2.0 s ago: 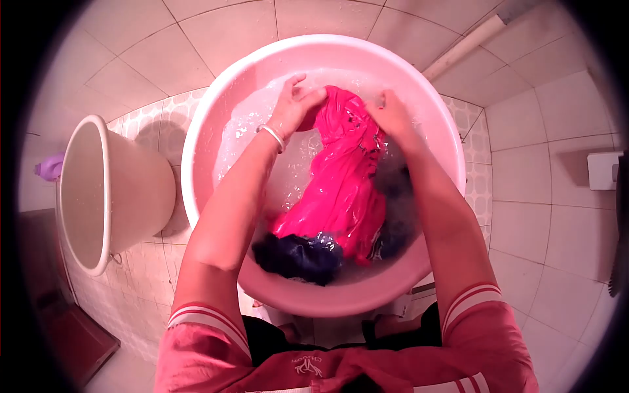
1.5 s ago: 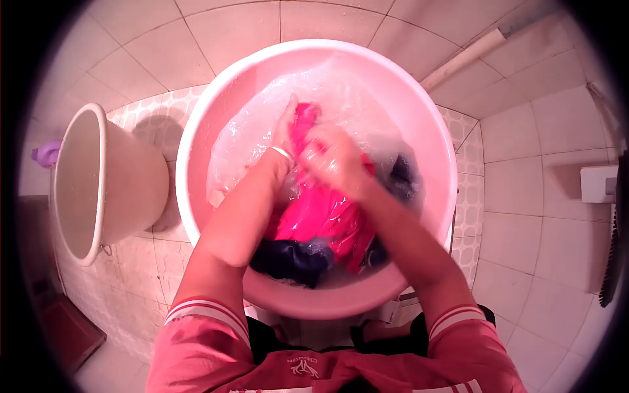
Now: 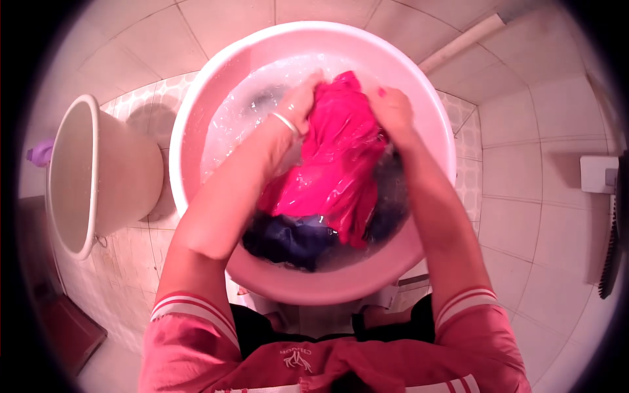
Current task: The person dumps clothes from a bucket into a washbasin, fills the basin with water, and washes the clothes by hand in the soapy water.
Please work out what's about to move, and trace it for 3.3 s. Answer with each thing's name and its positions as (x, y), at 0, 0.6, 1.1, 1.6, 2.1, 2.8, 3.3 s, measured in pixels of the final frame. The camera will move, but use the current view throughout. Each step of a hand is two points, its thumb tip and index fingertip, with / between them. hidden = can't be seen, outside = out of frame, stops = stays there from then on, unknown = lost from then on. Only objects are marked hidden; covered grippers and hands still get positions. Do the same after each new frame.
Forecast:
bright pink garment with black stripes: (332, 162) (336, 153) (344, 153) (349, 158) (358, 174) (345, 185) (369, 170)
left hand: (323, 76)/(334, 88) (305, 87)/(312, 89) (350, 88)/(345, 83) (339, 122)/(338, 103) (350, 100)/(362, 107) (348, 108)/(356, 120) (300, 136)/(295, 118)
right hand: (374, 92)/(380, 98) (363, 102)/(358, 98) (375, 98)/(382, 104) (375, 99)/(376, 92) (363, 91)/(363, 99) (334, 114)/(336, 111) (405, 150)/(411, 144)

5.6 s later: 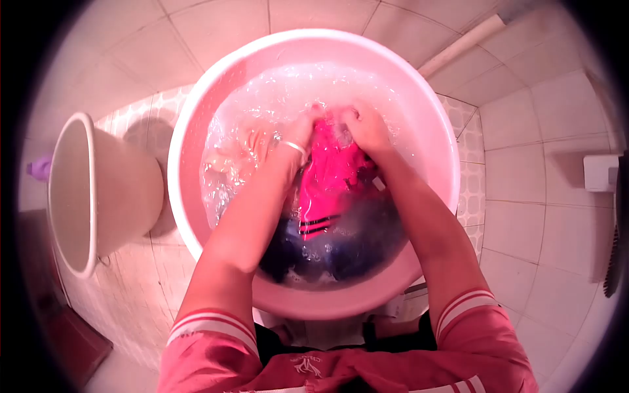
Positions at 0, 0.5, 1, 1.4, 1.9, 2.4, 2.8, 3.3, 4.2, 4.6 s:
bright pink garment with black stripes: (332, 169) (342, 166) (363, 148) (372, 151) (356, 145) (364, 179) (363, 139) (406, 141) (382, 143) (363, 124)
left hand: (322, 109)/(323, 118) (325, 84)/(328, 91) (332, 104)/(333, 99) (328, 99)/(351, 106) (341, 126)/(334, 102) (322, 124)/(341, 131) (318, 124)/(320, 103) (375, 177)/(374, 147) (335, 145)/(327, 126) (317, 178)/(336, 143)
right hand: (345, 115)/(344, 114) (379, 126)/(387, 126) (385, 122)/(384, 116) (324, 160)/(329, 148) (373, 118)/(382, 98) (312, 150)/(316, 146) (401, 131)/(406, 114) (425, 119)/(433, 102) (419, 144)/(421, 128) (399, 154)/(393, 145)

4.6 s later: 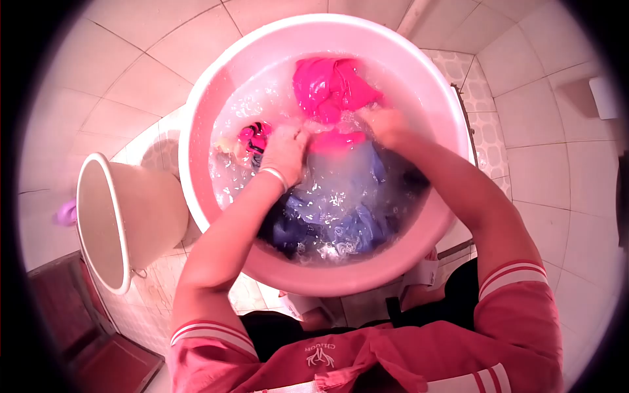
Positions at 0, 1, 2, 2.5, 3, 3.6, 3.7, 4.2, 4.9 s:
bright pink garment with black stripes: (326, 100) (356, 95) (355, 94) (426, 73) outside (357, 105) (407, 104) hidden (361, 97)
left hand: (298, 159)/(306, 124) (330, 152)/(325, 116) (338, 161)/(342, 149) outside unknown
right hand: (371, 118)/(365, 111) (408, 109)/(413, 100) (393, 135)/(392, 130) (518, 22)/(503, 16) unknown

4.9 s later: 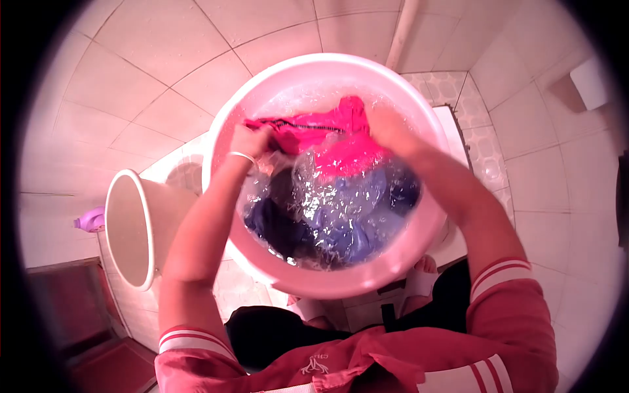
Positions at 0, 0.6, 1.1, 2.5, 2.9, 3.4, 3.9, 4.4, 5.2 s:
bright pink garment with black stripes: (329, 136) (273, 155) (276, 162) (291, 145) (250, 146) (241, 174) (263, 172) (233, 181) (280, 194)
left hand: (267, 125)/(250, 120) (261, 176)/(262, 172) (264, 216)/(264, 212) (264, 163)/(286, 181) (227, 128)/(247, 122) (206, 177)/(234, 175) (264, 217)/(250, 193) (179, 203)/(195, 212) (261, 204)/(281, 206)
right hand: (372, 119)/(370, 116) (280, 131)/(277, 116) (294, 150)/(299, 133) (315, 131)/(303, 128) (241, 143)/(230, 136) (248, 144)/(240, 148) (251, 163)/(265, 157) (304, 135)/(280, 142) (315, 124)/(298, 125)

